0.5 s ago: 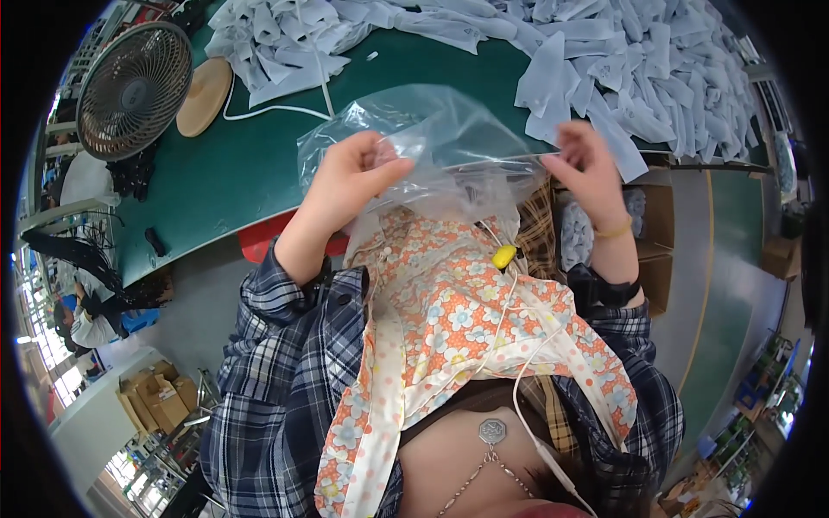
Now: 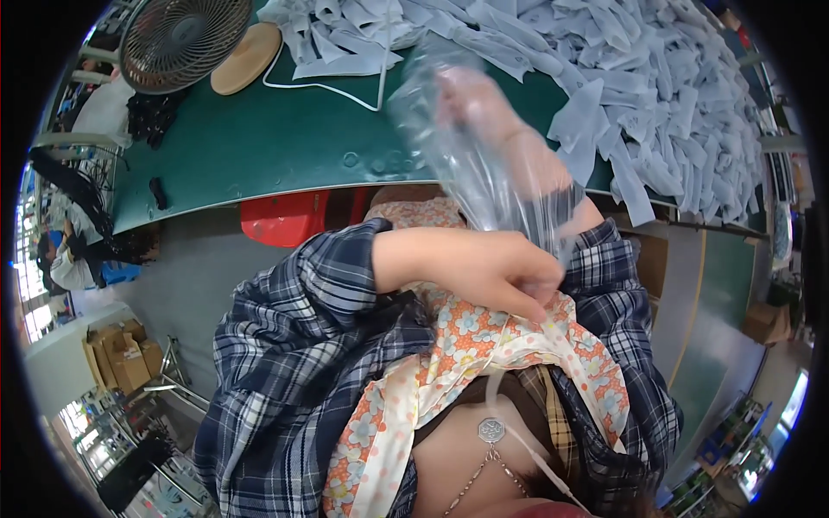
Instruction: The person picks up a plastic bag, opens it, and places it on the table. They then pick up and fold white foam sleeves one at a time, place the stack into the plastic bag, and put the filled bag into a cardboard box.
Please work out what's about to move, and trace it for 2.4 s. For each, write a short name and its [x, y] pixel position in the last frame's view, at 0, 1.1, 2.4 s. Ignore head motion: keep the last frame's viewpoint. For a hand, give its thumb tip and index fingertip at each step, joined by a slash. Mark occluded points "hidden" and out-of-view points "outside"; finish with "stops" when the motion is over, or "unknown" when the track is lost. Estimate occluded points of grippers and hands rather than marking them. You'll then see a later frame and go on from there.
clear plastic bag: [477, 162] [281, 155] [281, 155]
left hand: [538, 316]/[531, 302] [218, 147]/[195, 147] [436, 158]/[410, 132]
right hand: [439, 84]/[426, 74] [552, 171]/[574, 148] [476, 158]/[496, 143]

